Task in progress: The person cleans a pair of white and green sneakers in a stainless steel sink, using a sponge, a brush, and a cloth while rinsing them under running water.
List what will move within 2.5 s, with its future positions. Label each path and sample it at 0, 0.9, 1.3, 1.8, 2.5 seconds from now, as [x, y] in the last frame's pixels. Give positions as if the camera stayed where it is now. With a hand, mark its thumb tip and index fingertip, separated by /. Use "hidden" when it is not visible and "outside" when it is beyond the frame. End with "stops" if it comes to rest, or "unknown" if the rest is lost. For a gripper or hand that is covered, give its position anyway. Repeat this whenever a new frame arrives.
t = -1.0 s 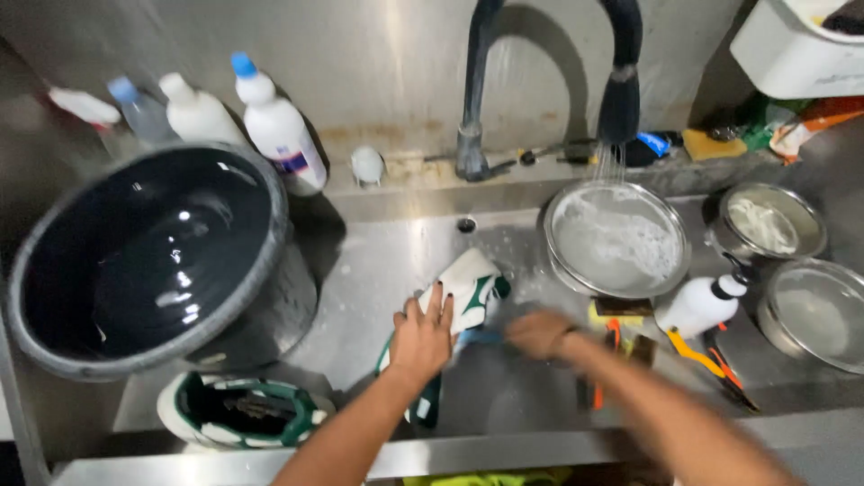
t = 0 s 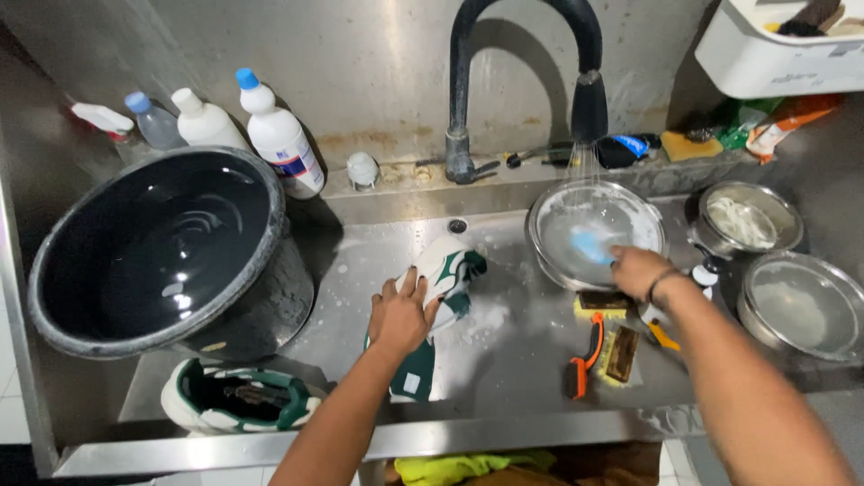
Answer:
blue scrub brush: [593, 248] [475, 282] [460, 286] [463, 308] [483, 269]
right hand: [614, 262]/[611, 256] [489, 307]/[491, 309] [460, 301]/[463, 306] [479, 317]/[482, 327] [486, 281]/[487, 285]

